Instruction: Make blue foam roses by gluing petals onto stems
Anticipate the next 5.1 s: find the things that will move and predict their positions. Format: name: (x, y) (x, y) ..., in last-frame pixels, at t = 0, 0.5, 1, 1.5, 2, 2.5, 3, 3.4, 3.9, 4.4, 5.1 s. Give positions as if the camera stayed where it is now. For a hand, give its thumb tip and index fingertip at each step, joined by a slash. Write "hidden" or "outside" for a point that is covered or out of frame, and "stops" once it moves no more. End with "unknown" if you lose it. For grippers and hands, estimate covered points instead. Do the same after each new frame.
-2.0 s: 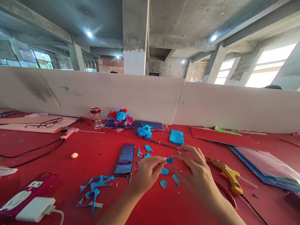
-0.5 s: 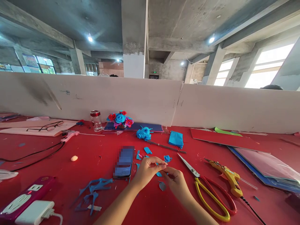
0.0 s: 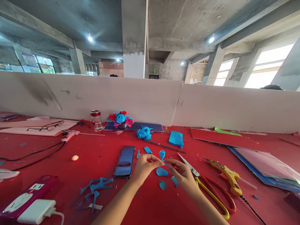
blue foam rosebud on a thin stem: (162, 155) (175, 146) (181, 147) (194, 139) (187, 140) (190, 143) (179, 148) (179, 145) (180, 145) (180, 145) (196, 156)
left hand: (164, 163)/(162, 164) (162, 157)/(162, 154) (153, 153)/(153, 149) (136, 146)/(137, 144) (145, 150)/(144, 146) (158, 163)/(160, 160) (154, 163)/(158, 160) (158, 163)/(160, 161) (158, 162)/(159, 162) (157, 157)/(158, 154) (160, 158)/(161, 156)
right hand: (167, 166)/(163, 165) (172, 160)/(169, 164) (177, 158)/(179, 162) (191, 152)/(195, 158) (185, 154)/(183, 154) (182, 155)/(182, 157) (176, 161)/(175, 163) (178, 158)/(177, 160) (178, 157)/(178, 160) (176, 157)/(177, 161) (171, 161)/(170, 166)

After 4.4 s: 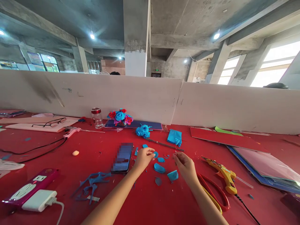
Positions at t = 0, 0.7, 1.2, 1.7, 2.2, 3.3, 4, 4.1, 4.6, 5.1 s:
blue foam rosebud on a thin stem: (177, 143) (192, 154) (188, 157) (188, 157) (188, 159) (181, 158) (176, 163) (171, 170) (169, 167) (168, 165)
rounded blue foam petal: (155, 154) (153, 155) (164, 161) (163, 161) (161, 161) (162, 161) (158, 160) (159, 161) stops
left hand: (155, 154)/(156, 152) (157, 155)/(157, 153) (163, 163)/(167, 160) (162, 164)/(167, 160) (161, 163)/(166, 166) (162, 162)/(163, 163) (158, 154)/(159, 160) (159, 155)/(161, 159) (162, 158)/(162, 162) (167, 167)/(169, 166)
right hand: (173, 155)/(173, 158) (167, 159)/(166, 163) (164, 161)/(163, 169) (164, 161)/(165, 170) (163, 162)/(163, 169) (160, 167)/(163, 174) (166, 165)/(159, 163) (167, 169)/(158, 165) (167, 170)/(160, 170) (165, 168)/(162, 174)

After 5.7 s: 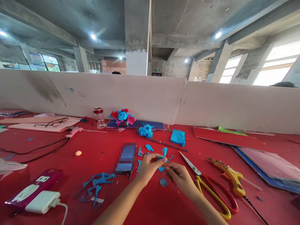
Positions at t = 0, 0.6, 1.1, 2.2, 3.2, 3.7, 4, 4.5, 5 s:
blue foam rosebud on a thin stem: (165, 152) (166, 148) hidden (175, 144) (164, 148) (166, 151) (167, 156) (170, 150) (174, 158)
yellow hot glue gun: (233, 176) (233, 176) (233, 176) (233, 176) hidden hidden (242, 187) (214, 176) (212, 180)
rounded blue foam petal: (164, 162) (155, 152) (147, 148) (152, 169) stops
left hand: (167, 159)/(167, 163) (160, 152)/(159, 157) (152, 147)/(153, 151) (157, 160)/(155, 153) (162, 154)/(164, 156) (161, 155)/(166, 158) (162, 157)/(165, 159) (165, 157)/(169, 163) (160, 165)/(166, 159)

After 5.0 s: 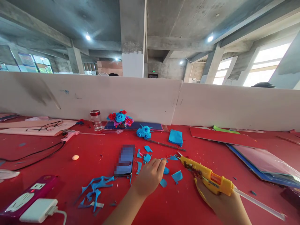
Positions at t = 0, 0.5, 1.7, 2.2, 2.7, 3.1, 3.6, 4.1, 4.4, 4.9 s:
blue foam rosebud on a thin stem: (172, 157) (174, 158) (172, 156) (161, 147) (153, 144) (154, 144) (154, 144) (156, 145) (157, 146) (159, 148)
yellow hot glue gun: (210, 178) (207, 180) hidden (235, 173) (237, 178) stops
small blue foam petal: (163, 182) (163, 182) (163, 182) (163, 182) (163, 182) hidden hidden hidden (159, 192) (156, 202)
left hand: (160, 166)/(165, 160) (159, 167)/(166, 160) (159, 166)/(165, 161) (154, 154)/(158, 153) (147, 150)/(149, 151) (148, 150)/(150, 152) (148, 150)/(151, 150) (149, 151)/(152, 151) (150, 152)/(153, 151) (151, 155)/(154, 153)
right hand: (198, 179)/(201, 185) (198, 185)/(207, 193) unknown

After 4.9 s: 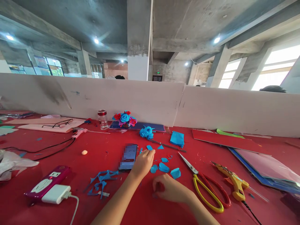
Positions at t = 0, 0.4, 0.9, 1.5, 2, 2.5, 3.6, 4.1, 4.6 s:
blue foam rosebud on a thin stem: (160, 148) (162, 151) (163, 152) (164, 158) stops
small blue foam petal: (155, 194) (170, 156) (170, 156) (166, 157) (166, 158) hidden hidden hidden hidden
left hand: (152, 153)/(155, 152) (153, 156)/(157, 153) (152, 158)/(158, 154) (154, 161)/(159, 157) (155, 162)/(159, 158) stops
right hand: (159, 194)/(155, 193) (172, 155)/(169, 156) (172, 153)/(170, 155) (167, 155)/(165, 155) (167, 155)/(165, 153) (167, 159)/(164, 157) (168, 160)/(165, 159) (170, 161)/(165, 158) (170, 160)/(167, 157)

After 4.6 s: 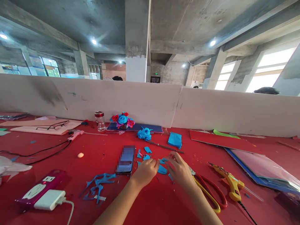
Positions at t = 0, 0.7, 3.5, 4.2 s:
blue foam rosebud on a thin stem: (163, 161) (162, 162) (164, 156) (165, 155)
yellow hot glue gun: (232, 181) (232, 181) hidden (187, 170)
left hand: (153, 166)/(158, 160) (154, 167)/(159, 162) (157, 161)/(156, 167) (157, 160)/(158, 165)

